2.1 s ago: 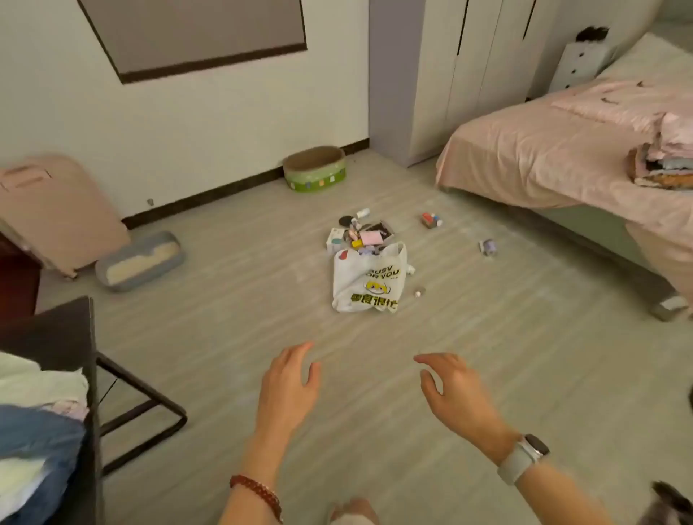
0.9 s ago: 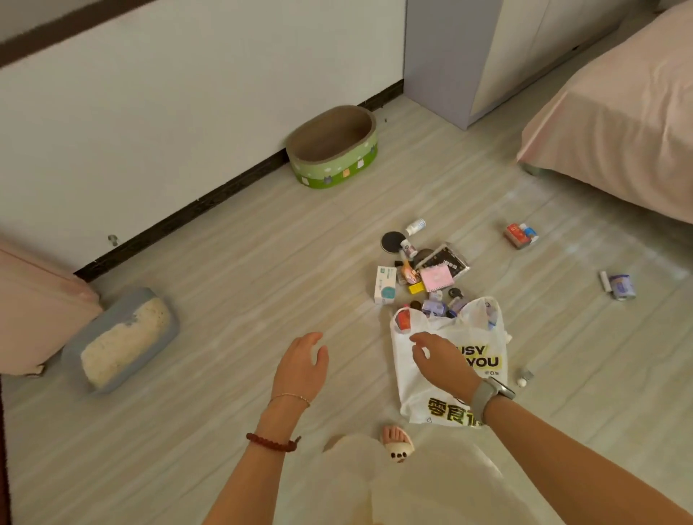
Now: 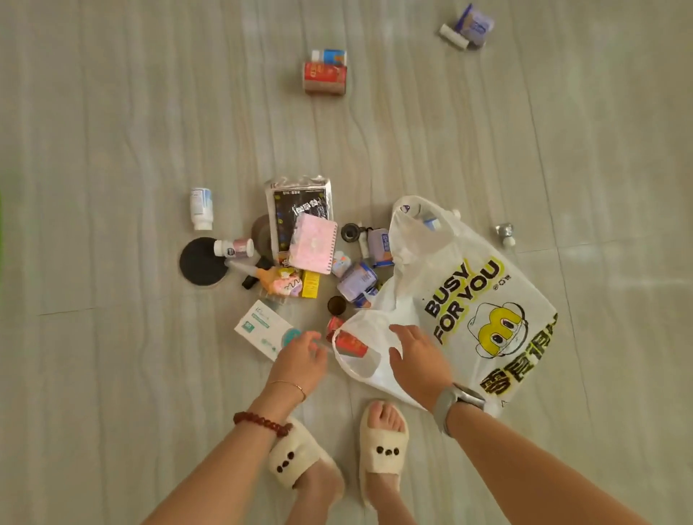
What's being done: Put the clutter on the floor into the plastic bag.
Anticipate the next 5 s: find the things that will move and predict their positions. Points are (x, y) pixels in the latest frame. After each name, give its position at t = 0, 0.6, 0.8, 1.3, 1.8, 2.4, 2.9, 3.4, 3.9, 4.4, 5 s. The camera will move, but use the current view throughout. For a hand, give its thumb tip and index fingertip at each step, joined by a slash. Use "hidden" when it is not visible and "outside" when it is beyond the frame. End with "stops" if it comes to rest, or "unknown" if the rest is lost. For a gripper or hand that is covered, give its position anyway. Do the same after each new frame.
white printed plastic bag: (466, 308) (452, 318) (440, 319) outside hidden hidden hidden outside outside outside (308, 84)
left hand: (320, 344)/(319, 332) (360, 336)/(342, 328) (372, 325)/(373, 334) unknown
right hand: (392, 342)/(389, 318) (394, 343)/(391, 336) (397, 396)/(380, 381) unknown

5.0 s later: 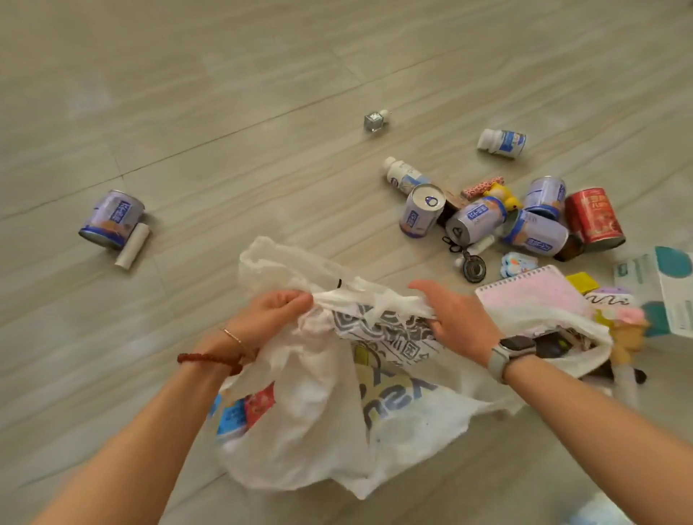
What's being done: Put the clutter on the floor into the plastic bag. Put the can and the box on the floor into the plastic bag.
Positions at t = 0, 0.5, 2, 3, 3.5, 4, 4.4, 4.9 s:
white printed plastic bag: (363, 384) (356, 386) (334, 275) stops
red can: (258, 405) (258, 405) (258, 405) (258, 405) (258, 405) (301, 415) (281, 380) (261, 254)
black and silver foil packet: (515, 354) (515, 354) (515, 354) (515, 354) (515, 354) (439, 343) (486, 321) (341, 193)
left hand: (319, 292)/(317, 316) (316, 323)/(298, 326) (338, 303)/(337, 262) (347, 258)/(339, 239) (308, 397)/(272, 355) (307, 440)/(322, 371) (295, 387)/(308, 257) (289, 248)/(227, 182)
right hand: (425, 314)/(407, 284) (411, 311)/(404, 304) (390, 304)/(386, 258) (463, 231)/(461, 215) (465, 365)/(460, 326) (461, 332)/(426, 309) (539, 228)/(509, 229) (439, 173)/(428, 158)

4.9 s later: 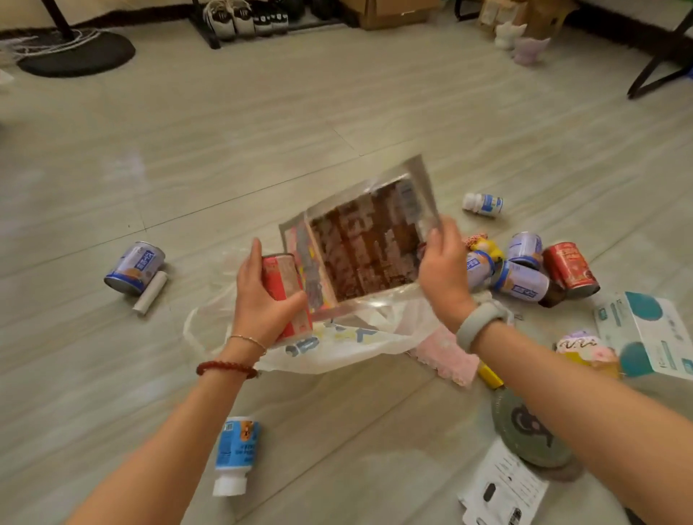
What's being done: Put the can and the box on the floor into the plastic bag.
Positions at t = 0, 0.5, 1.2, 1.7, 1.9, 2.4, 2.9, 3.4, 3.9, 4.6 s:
white printed plastic bag: (330, 330) (330, 330) (323, 348) (324, 354) (315, 357) (340, 321) (374, 355) stops
red can: (285, 294) (324, 317) (324, 342) stops
black and silver foil packet: (363, 240) (351, 335) stops
blue bottle with white cap: (235, 452) (235, 452) (235, 452) (235, 452) (235, 452) (235, 452) (235, 452) (231, 439) (309, 380) (359, 358)
flat white box: (504, 489) (504, 489) (504, 489) (504, 489) (504, 489) (504, 489) (504, 489) (504, 489) (493, 479) (402, 340)
left hand: (307, 291)/(256, 235) (334, 339)/(336, 286) (354, 352)/(343, 310) (304, 355)/(284, 300) (301, 327)/(255, 291) (262, 265)/(269, 286) (273, 323)/(253, 292) (249, 451)/(218, 425) (329, 396)/(290, 340) (384, 431)/(380, 405)
right hand: (435, 228)/(424, 217) (388, 334)/(392, 316) (450, 284)/(448, 298) (392, 324)/(410, 277) (385, 325)/(401, 307) (413, 215)/(406, 217) (435, 303)/(439, 276) outside/(449, 479) (469, 452)/(451, 443) (423, 365)/(423, 360)

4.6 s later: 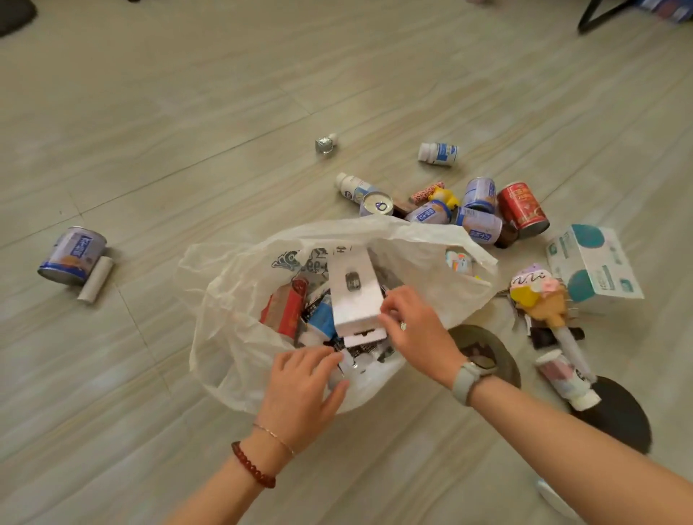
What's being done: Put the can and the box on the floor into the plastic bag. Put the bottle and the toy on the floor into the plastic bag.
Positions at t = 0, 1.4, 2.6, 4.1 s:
round dark coasters with cartoon print: (484, 355) (461, 384) (409, 369) (339, 331)
white bottle with pale blue label: (554, 498) (545, 457) (505, 371) (395, 323)
white bottle with pink label: (566, 379) (566, 379) (566, 379) (517, 371)
left hand: (347, 379)/(342, 356) (480, 426)/(474, 410) (425, 351)/(422, 328) (461, 334)/(464, 310)
right hand: (381, 313)/(380, 308) (528, 449)/(526, 434) (492, 364)/(492, 303) (529, 385)/(542, 355)

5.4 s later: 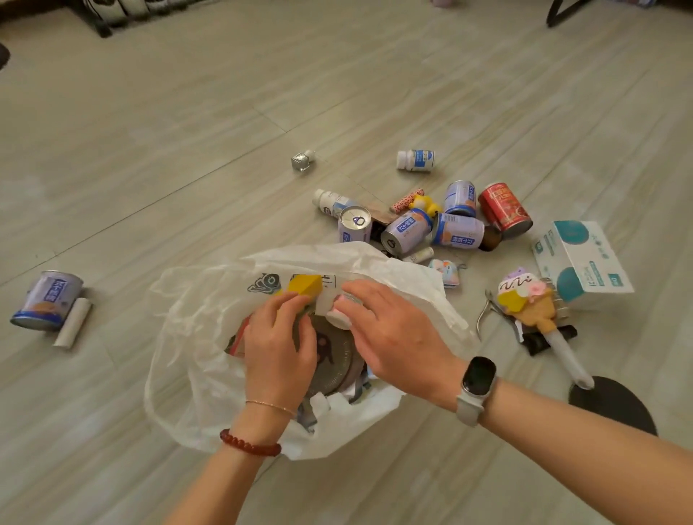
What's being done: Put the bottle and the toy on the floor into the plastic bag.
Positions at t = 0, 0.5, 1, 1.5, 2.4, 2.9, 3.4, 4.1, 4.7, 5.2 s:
white printed plastic bag: (298, 346) (298, 346) (298, 346) (298, 346) (298, 346) (298, 346) (320, 365) (318, 374) (321, 359) (312, 360)
long yellow box: (301, 289) (283, 299) (283, 299) (283, 299) (283, 299) (283, 299) (283, 299) (283, 299) (283, 299) hidden
ice-cream-shaped toy with handle: (532, 303) (532, 303) (587, 291) (597, 290) (333, 343) (267, 357) stops
metal nippers: (487, 313) (487, 313) (487, 313) (513, 299) (291, 375) (266, 420) (266, 420) (266, 420) hidden hidden
left hand: (306, 315)/(308, 298) (566, 325)/(559, 303) (522, 325)/(488, 298) (523, 318)/(493, 292) (310, 377)/(285, 355) (256, 301)/(222, 258) (245, 289)/(249, 310) (237, 335)/(250, 344) (167, 292)/(197, 306) (183, 301)/(187, 321)
right hand: (356, 319)/(343, 303) (558, 346)/(574, 330) (597, 354)/(601, 342) (601, 357)/(604, 344) (395, 369)/(384, 342) (386, 323)/(365, 286) (380, 307)/(382, 286) (388, 319)/(390, 344) (401, 257)/(392, 272) (386, 278)/(386, 299)

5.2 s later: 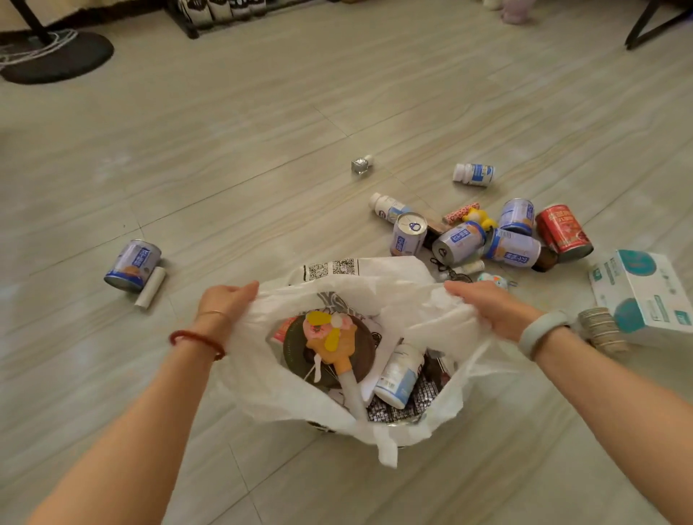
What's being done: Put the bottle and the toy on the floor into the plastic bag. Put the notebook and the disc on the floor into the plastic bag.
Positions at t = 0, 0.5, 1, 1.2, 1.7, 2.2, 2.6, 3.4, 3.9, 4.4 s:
white printed plastic bag: (363, 352) (370, 355) (343, 389) (306, 399) (324, 379) (322, 366) stops
pink spiral notebook: (448, 317) (448, 317) (448, 317) (448, 317) (448, 317) (448, 317) (463, 342) (496, 350) (499, 321) (405, 432)
black disc keychain: (461, 285) (461, 285) (461, 285) (461, 285) (461, 285) (461, 285) (461, 285) (457, 273) (395, 243) (311, 374)
left hand: (256, 281)/(254, 299) (331, 313)/(315, 293) (250, 318)/(248, 325) (204, 326)/(204, 333) (303, 326)/(302, 302) (450, 308)/(451, 283) (428, 333)/(410, 328) (455, 273)/(442, 267) (396, 245)/(405, 250) (317, 374)/(326, 374)
right hand: (443, 284)/(441, 304) (415, 338)/(411, 301) (386, 364)/(369, 344) (352, 363)/(336, 340) (388, 342)/(376, 312) (480, 293)/(474, 284) (476, 353)/(496, 327) (510, 366)/(533, 342) (531, 318)/(530, 300) (412, 393)/(401, 379)

